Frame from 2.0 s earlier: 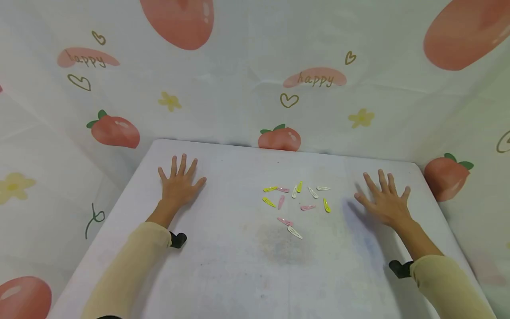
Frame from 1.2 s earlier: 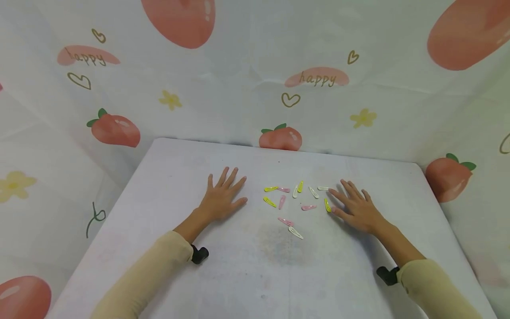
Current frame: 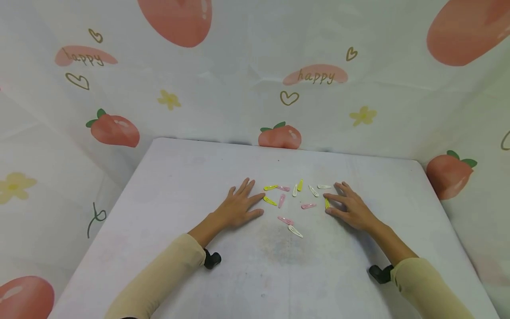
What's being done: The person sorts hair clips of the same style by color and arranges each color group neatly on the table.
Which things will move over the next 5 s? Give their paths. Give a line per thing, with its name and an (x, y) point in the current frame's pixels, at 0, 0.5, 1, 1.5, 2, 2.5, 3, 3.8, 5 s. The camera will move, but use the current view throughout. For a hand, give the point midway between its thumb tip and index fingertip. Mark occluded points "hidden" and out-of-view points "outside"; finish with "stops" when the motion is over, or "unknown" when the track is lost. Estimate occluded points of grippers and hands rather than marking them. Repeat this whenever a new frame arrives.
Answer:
yellow hair clip: (270, 201) (271, 201) (272, 201) (272, 201) (268, 199) (234, 194) (207, 192) stops

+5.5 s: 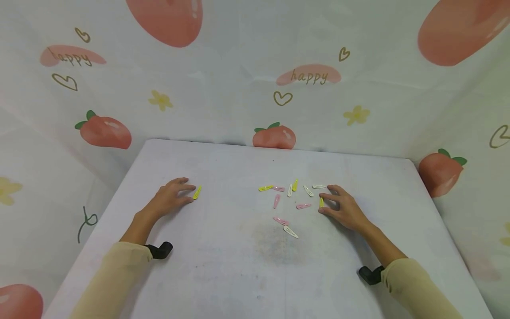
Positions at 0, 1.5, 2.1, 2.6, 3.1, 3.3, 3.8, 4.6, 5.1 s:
yellow hair clip: (265, 188) (265, 188) (265, 187) (265, 187) (258, 188) (243, 189) (211, 193) (205, 193) (205, 194)
left hand: (189, 195) (256, 196) (261, 190) (264, 188) (256, 191) (241, 190) (208, 194) (201, 195) (219, 189)

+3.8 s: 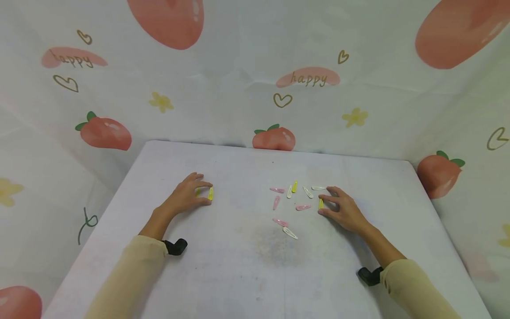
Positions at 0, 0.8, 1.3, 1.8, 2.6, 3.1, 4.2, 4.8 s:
yellow hair clip: (295, 187) (295, 187) (295, 187) (295, 187) (295, 186) (295, 186) (223, 190) (214, 195)
left hand: (207, 195) (201, 196) (219, 190) (274, 190) (294, 187) (295, 188) (221, 191) (211, 197)

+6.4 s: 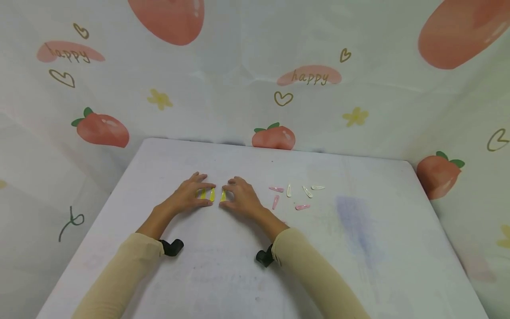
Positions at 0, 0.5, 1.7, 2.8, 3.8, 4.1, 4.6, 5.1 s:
left hand: (210, 196) (209, 196) (209, 196) (210, 196) (273, 233) (280, 236) (287, 235) (284, 244)
right hand: (218, 197) (218, 196) (287, 188) (318, 190) stops

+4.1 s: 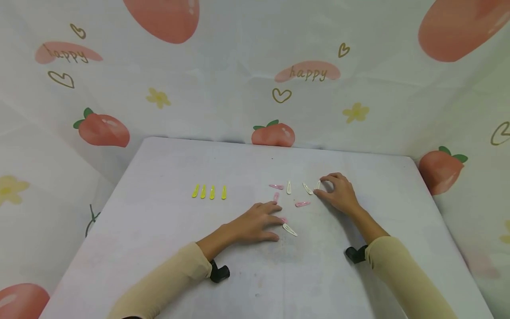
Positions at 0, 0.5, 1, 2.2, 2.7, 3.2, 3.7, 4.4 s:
white hair clip: (289, 229) (290, 231) (292, 233) (251, 219) (202, 210) (192, 212) stops
left hand: (280, 233) (287, 233) (284, 242) (250, 223) (200, 214) (190, 214) (203, 209) (276, 194)

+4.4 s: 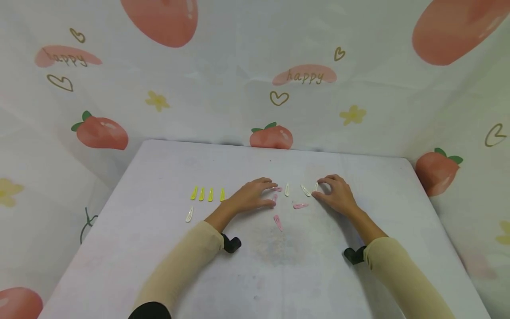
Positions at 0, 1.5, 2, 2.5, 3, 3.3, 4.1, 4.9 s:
white hair clip: (287, 190) (280, 190) (243, 197) (209, 210) (199, 214) stops
white hair clip: (316, 187) (316, 186) (316, 187) (316, 187) (316, 187) (316, 187) (243, 207) (209, 214)
left hand: (274, 196) (279, 192) (241, 199) (206, 212) (197, 216) stops
right hand: (315, 189) (315, 189) (315, 189) (315, 189) (315, 189) (314, 190) (240, 210) (205, 218)

